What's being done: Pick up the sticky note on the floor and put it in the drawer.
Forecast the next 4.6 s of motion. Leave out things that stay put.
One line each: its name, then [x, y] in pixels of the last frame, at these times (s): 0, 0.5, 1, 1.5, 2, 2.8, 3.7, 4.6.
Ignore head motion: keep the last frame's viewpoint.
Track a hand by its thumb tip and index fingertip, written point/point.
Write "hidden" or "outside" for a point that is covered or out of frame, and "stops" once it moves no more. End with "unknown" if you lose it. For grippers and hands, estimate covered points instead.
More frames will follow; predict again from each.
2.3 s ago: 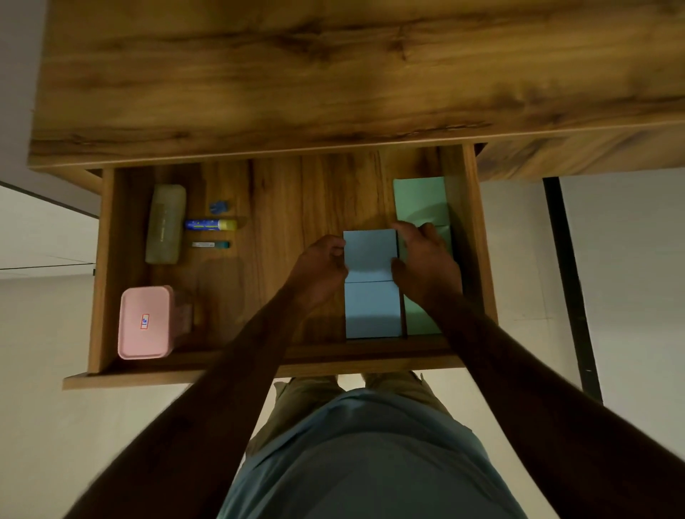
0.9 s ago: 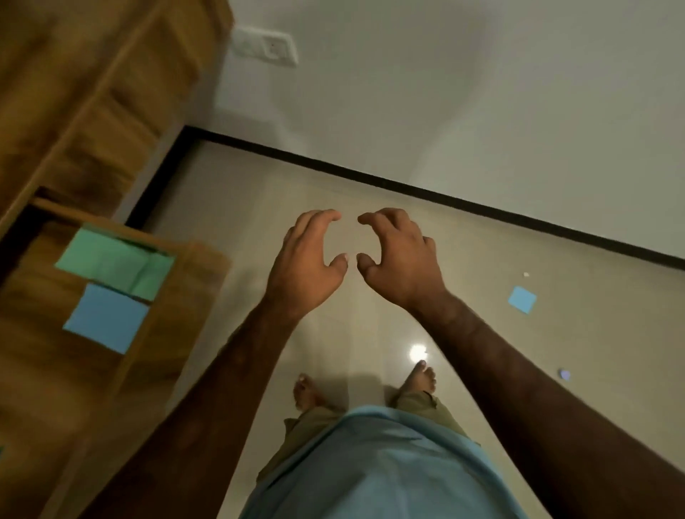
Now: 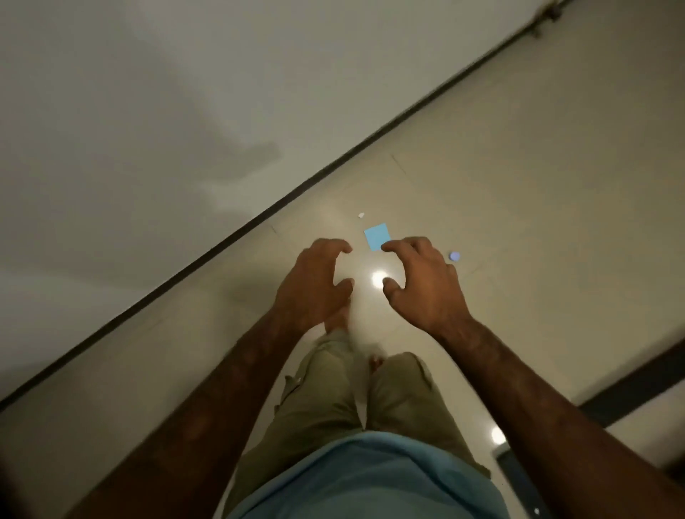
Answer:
blue sticky note pad: [377, 237] [377, 237] [377, 237] [382, 238] [408, 248] [423, 255] [446, 220] outside
small round blue container: [454, 256] [454, 256] [454, 256] [454, 256] [454, 256] [450, 259] [466, 230] outside
left hand: [353, 280]/[347, 246] [388, 248]/[389, 230] [382, 244]/[381, 229] [380, 247]/[375, 225] [404, 245]/[406, 241] [420, 252]/[423, 246] [455, 216]/[436, 204] outside
right hand: [386, 283]/[385, 246] [415, 265]/[416, 245] [398, 253]/[401, 240] [381, 246]/[390, 235] [430, 253]/[430, 244] [446, 259]/[451, 251] [447, 237]/[462, 217] outside

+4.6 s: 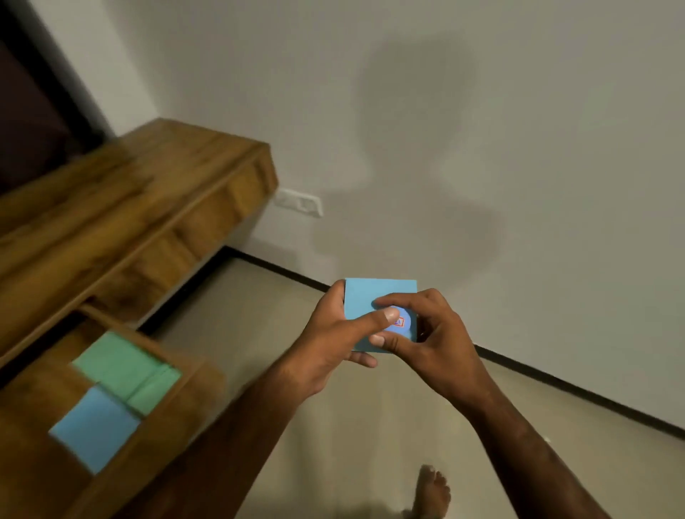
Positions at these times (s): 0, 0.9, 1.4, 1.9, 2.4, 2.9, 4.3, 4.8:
blue sticky note pad: [379, 310] outside outside outside outside outside outside outside
small round blue container: [397, 321] outside outside outside outside outside outside outside
left hand: [395, 311]/[378, 288] [44, 425]/[24, 413] outside outside outside outside outside outside
right hand: [372, 338]/[380, 305] [74, 400]/[40, 395] [31, 374]/[11, 363] [50, 384]/[41, 375] [61, 394]/[54, 384] [43, 403]/[18, 398] outside outside

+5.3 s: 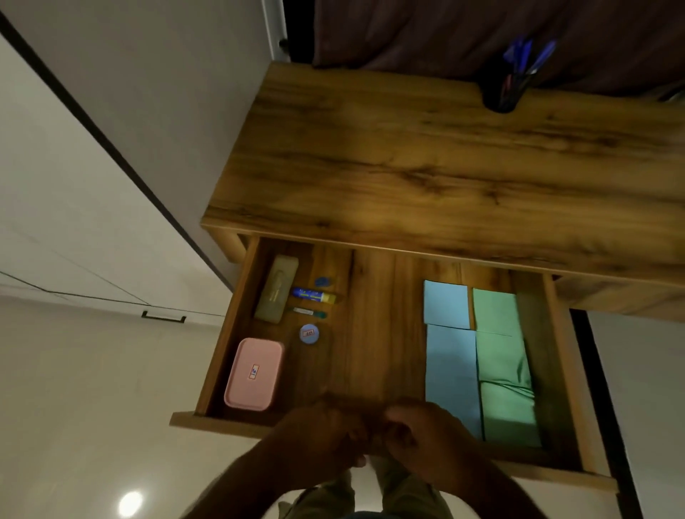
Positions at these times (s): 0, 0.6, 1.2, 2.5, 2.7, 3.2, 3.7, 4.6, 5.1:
wooden drawer: [385, 358] [386, 356] [388, 326] [389, 275] [388, 273] [387, 268] [386, 267] [393, 268] [393, 268]
left hand: [363, 437]/[368, 421] [360, 440]/[374, 421] [362, 396]/[372, 381] [370, 283]/[369, 233] [369, 276]/[366, 239] [374, 252]/[369, 238] [375, 247]/[377, 238] [414, 252]/[413, 199] [509, 195]/[506, 132]
right hand: [378, 434]/[375, 432] [381, 446]/[376, 431] [383, 403]/[383, 386] [393, 290]/[411, 235] [395, 282]/[410, 237] [401, 255]/[411, 238] [402, 247]/[411, 238] [427, 259]/[443, 204] [542, 200]/[570, 139]

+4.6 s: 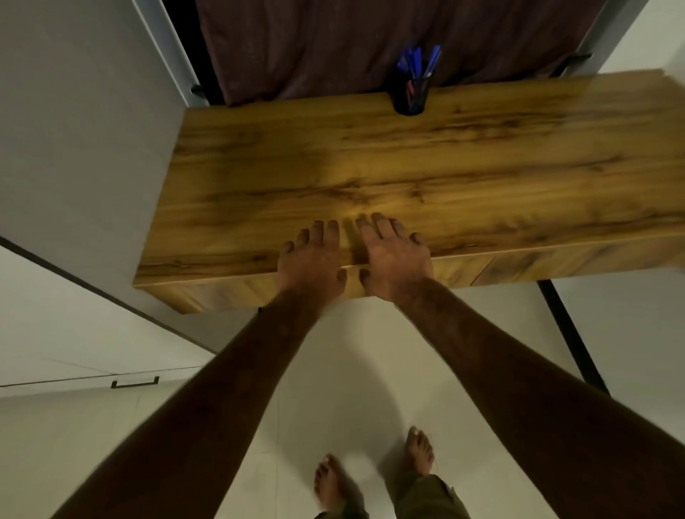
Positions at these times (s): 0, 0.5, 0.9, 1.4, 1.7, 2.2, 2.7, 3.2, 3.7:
black pen holder with pens: [412, 91] [412, 91] [412, 91] [412, 91] [412, 91] [413, 92] [489, 86] [616, 85] [642, 78]
left hand: [345, 268]/[331, 219] [416, 197]/[398, 141] [438, 141]/[419, 95] [410, 104]/[384, 82] [412, 109]/[391, 87] [421, 98]/[413, 84] [494, 98]/[492, 79] [616, 98]/[612, 76] [644, 88]/[648, 67]
right hand: [359, 273]/[361, 217] [446, 195]/[456, 136] [463, 136]/[476, 87] [440, 93]/[456, 62] [429, 104]/[441, 75] [413, 95]/[423, 77] [492, 90]/[505, 69] [622, 84]/[633, 68] [646, 80]/[659, 64]

